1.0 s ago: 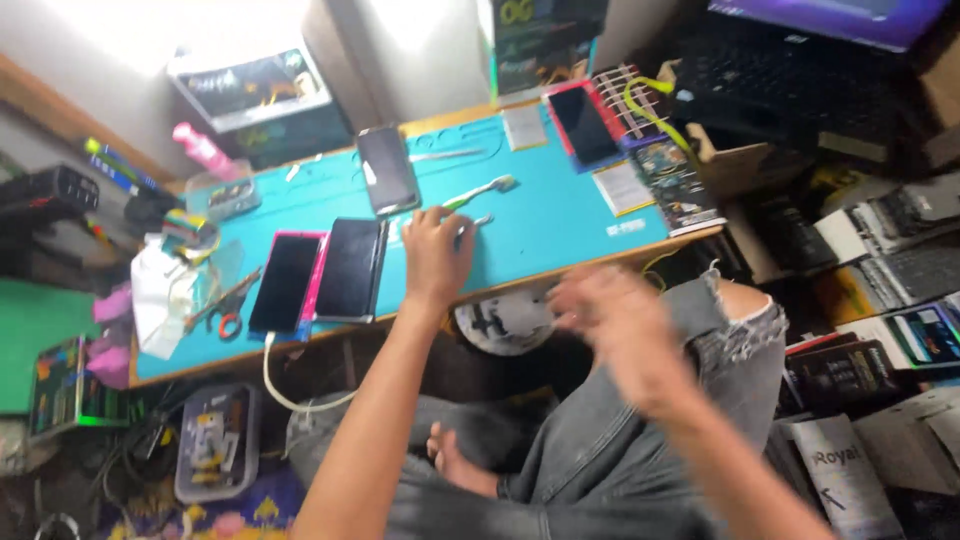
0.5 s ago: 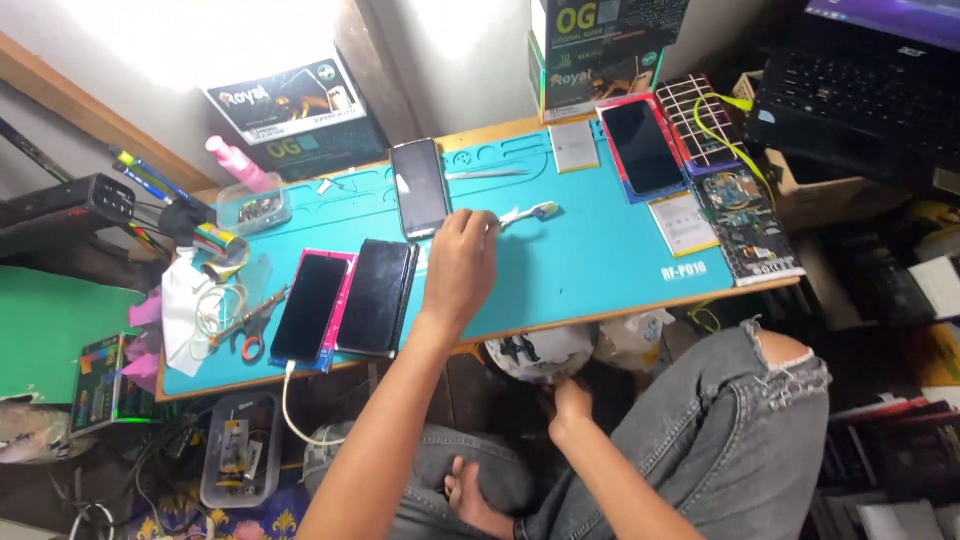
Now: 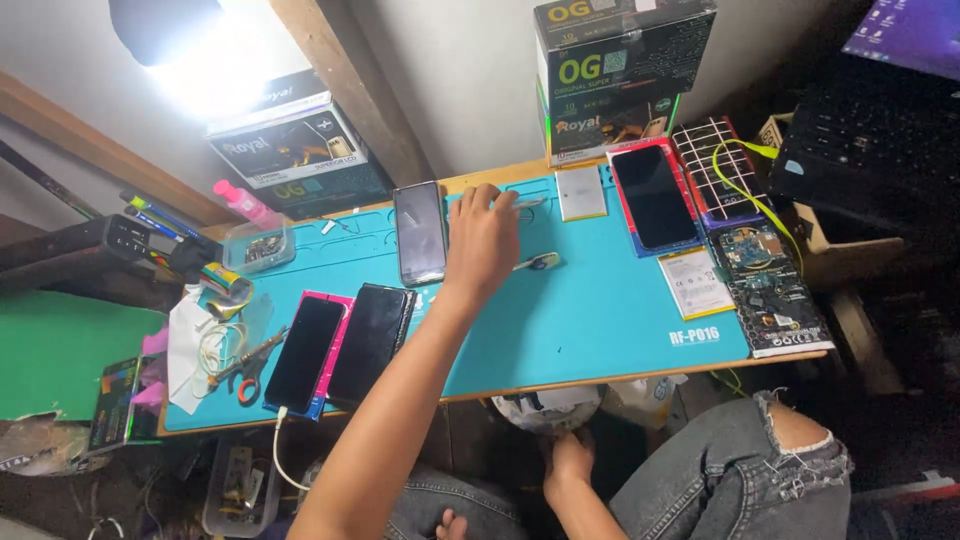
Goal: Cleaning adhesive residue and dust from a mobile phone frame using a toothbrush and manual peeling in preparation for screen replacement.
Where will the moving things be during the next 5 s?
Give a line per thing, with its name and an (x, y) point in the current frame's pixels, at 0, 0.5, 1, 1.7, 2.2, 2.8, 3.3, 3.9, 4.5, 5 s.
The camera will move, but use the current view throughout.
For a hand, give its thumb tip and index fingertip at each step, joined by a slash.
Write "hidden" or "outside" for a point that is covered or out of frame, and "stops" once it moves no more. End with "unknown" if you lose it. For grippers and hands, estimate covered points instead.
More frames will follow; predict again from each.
white and green toothbrush: (519, 266) (513, 264) (456, 271) (459, 316) (476, 350) (478, 315) (499, 317) (484, 331) (462, 340) (487, 398)
blue-patterned bowl of scraps: (546, 405) (544, 410) (556, 448) (568, 458) (569, 463) (573, 469) stops
thin metal tweezers: (519, 204) (499, 214) stops
left hand: (512, 216)/(512, 208) (506, 264)/(498, 273) (443, 293)/(457, 281) (450, 342)/(466, 324) (445, 360)/(461, 341) (466, 324)/(478, 311) (495, 342)/(514, 332) (482, 367)/(499, 357) (466, 379)/(481, 364) (451, 399)/(465, 380)
right hand: (555, 426)/(571, 411) (562, 442)/(582, 421) (573, 495)/(604, 465) (594, 514)/(630, 484) (596, 524)/(635, 487) (601, 530)/(640, 495) (606, 536)/(646, 502) (601, 530)/(640, 486) (602, 530)/(640, 484) (606, 530)/(648, 494)

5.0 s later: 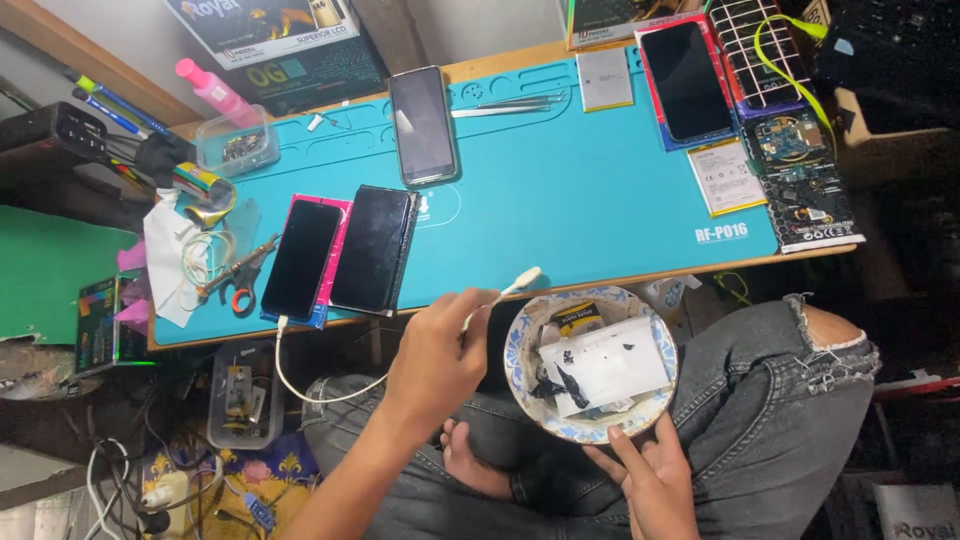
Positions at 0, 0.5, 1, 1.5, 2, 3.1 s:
white and green toothbrush: (495, 300) (515, 287) (442, 204) (487, 182) (585, 152) (542, 231)
left hand: (459, 299)/(473, 281) (497, 300)/(510, 284) (436, 228)/(446, 210) (486, 211)/(503, 202) (559, 152)/(578, 149) (537, 247)/(548, 256)

